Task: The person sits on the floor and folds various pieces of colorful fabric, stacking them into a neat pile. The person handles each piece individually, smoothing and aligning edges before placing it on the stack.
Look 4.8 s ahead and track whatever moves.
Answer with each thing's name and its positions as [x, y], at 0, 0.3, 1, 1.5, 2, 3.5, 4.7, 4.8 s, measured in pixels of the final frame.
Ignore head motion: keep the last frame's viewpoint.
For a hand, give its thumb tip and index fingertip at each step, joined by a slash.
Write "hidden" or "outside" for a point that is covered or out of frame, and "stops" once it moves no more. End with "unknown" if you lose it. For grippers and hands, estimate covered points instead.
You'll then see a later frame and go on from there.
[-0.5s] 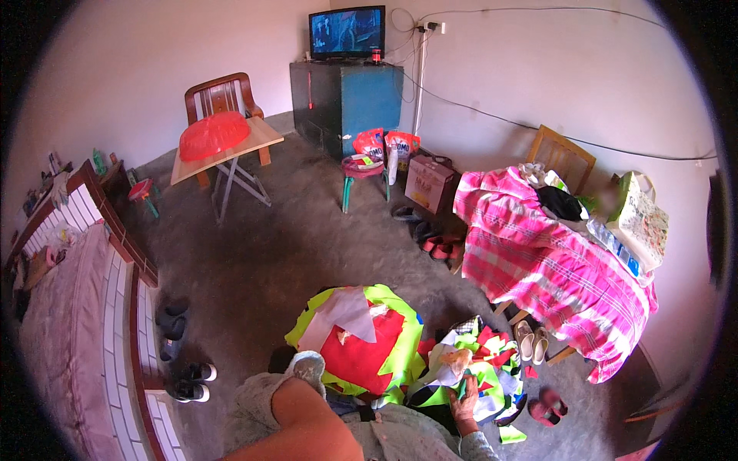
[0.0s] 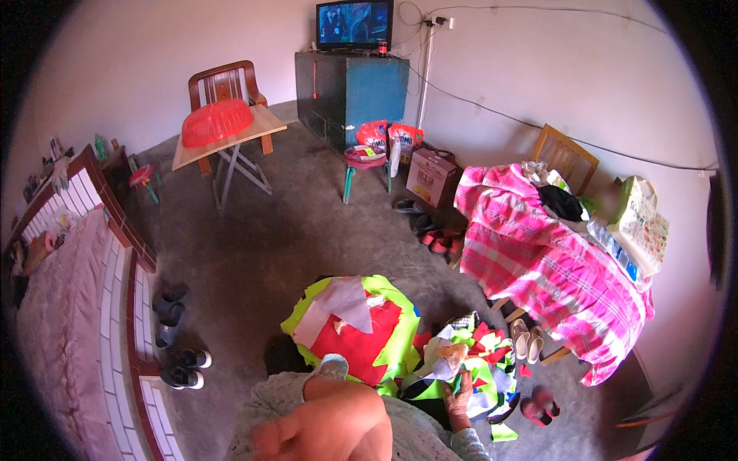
peach floral fabric piece: [454, 355] hidden hidden hidden hidden [414, 295] [356, 310] [356, 309]
left hand: outside [463, 368]/[467, 352] [450, 367]/[462, 354] [449, 366]/[459, 355] [441, 362]/[452, 350] [399, 286]/[399, 282] [314, 301]/[309, 295] [322, 301]/[315, 293]

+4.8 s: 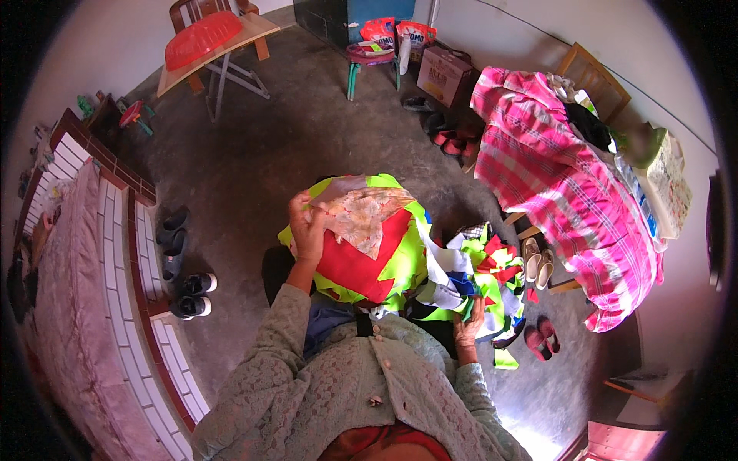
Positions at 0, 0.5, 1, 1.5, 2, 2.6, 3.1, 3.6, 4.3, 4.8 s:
peach floral fabric piece: [361, 214] [361, 211] [360, 214] [356, 214] [337, 226] [335, 240] [345, 238] [374, 229] [385, 249] [385, 249]
blue fabric piece: [461, 282] [461, 282] [461, 282] [461, 282] [461, 282] [461, 282] [461, 282] [461, 282] [456, 274] [405, 221]
dark green fabric strip: [469, 309] [470, 309] [470, 309] [472, 308] [470, 308] [471, 308] [468, 308] [468, 301] [471, 293] [468, 293]
left hand: [322, 206]/[314, 197] [373, 231]/[381, 220] [348, 223]/[350, 220] [350, 224]/[350, 217] [305, 267]/[304, 264] [314, 248]/[306, 233] [311, 237]/[304, 226] [368, 251]/[367, 231] [448, 264]/[448, 257] [389, 211]/[387, 196]

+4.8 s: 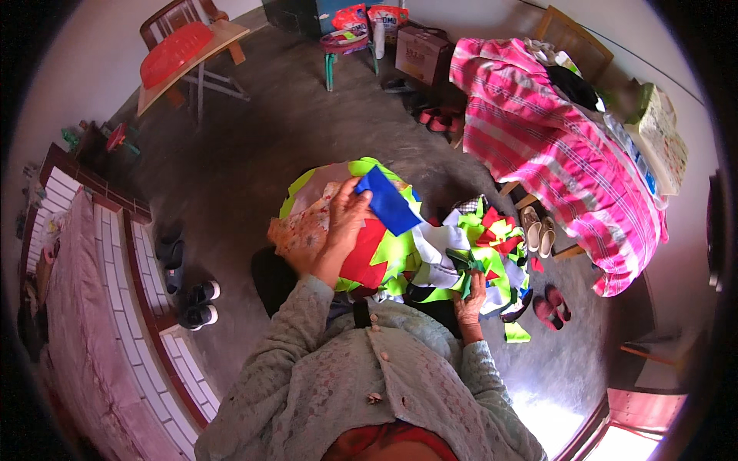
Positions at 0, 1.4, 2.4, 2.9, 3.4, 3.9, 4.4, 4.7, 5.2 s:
blue fabric piece: [387, 202] [372, 132] [364, 187] stops
large white fabric piece: [436, 244] [436, 244] [438, 238] [434, 236] [427, 213] [422, 184] [397, 207] [418, 129] [350, 230]
dark green fabric strip: [466, 269] [464, 267] [465, 266] [470, 272] [482, 287] [477, 282] stops
left hand: [370, 194]/[367, 179] [354, 138]/[355, 131] [429, 241]/[417, 245] [415, 219]/[418, 223] [406, 177]/[410, 183] [389, 145]/[394, 146] [341, 171]/[348, 164] [394, 80]/[404, 70] [309, 265]/[314, 256]
right hand: [456, 289]/[466, 273] [454, 290]/[467, 273] [452, 290]/[464, 274] [456, 288]/[469, 276] [466, 299]/[480, 289] [461, 296]/[476, 286] stops

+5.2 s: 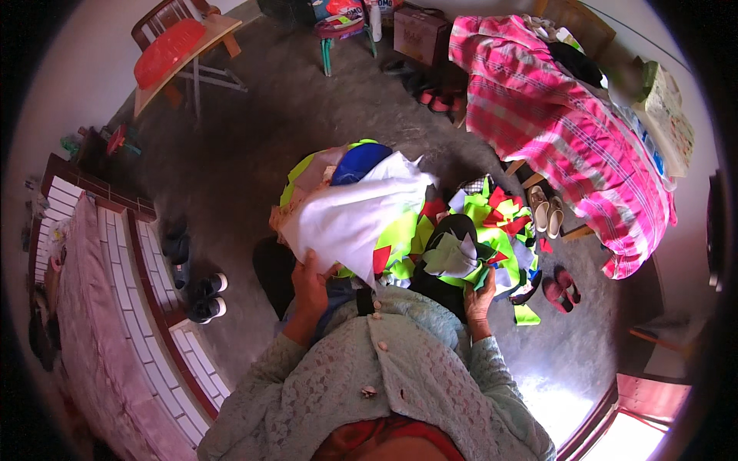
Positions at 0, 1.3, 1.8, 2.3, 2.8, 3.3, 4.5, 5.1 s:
large white fabric piece: [352, 214] [373, 213] [353, 199] [350, 196] [362, 201] [362, 207] [356, 210] [356, 210]
left hand: [312, 252]/[317, 242] [383, 172]/[376, 169] [403, 202]/[400, 182] [418, 185]/[412, 181] [429, 209]/[426, 196] [314, 225]/[302, 210] [422, 243]/[418, 230] [449, 245]/[446, 241]

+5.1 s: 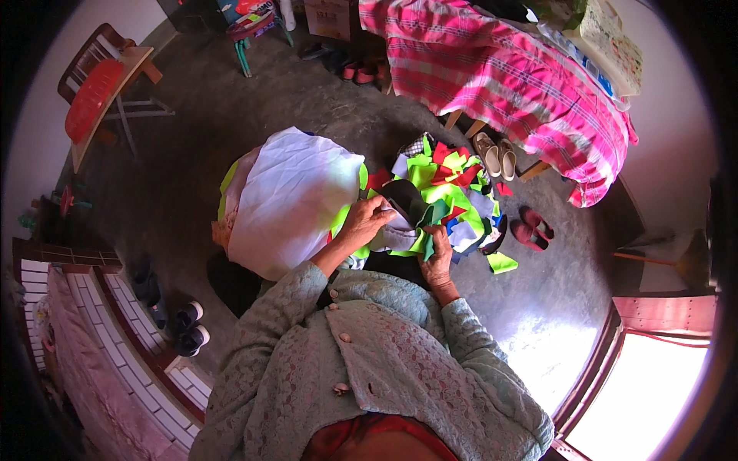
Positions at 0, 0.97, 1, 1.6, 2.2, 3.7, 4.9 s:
dark green fabric strip: [432, 220] [427, 253] [422, 242] [421, 222] [405, 199] [291, 171] [276, 201]
bunch of fabric scraps: [400, 234] [414, 245] [411, 245] [400, 245] stops
left hand: [393, 215]/[388, 212] [419, 233]/[413, 213] [421, 233]/[415, 213] [404, 206]/[403, 205] [379, 172]/[380, 174] [237, 195]/[238, 193] [211, 224]/[208, 212]

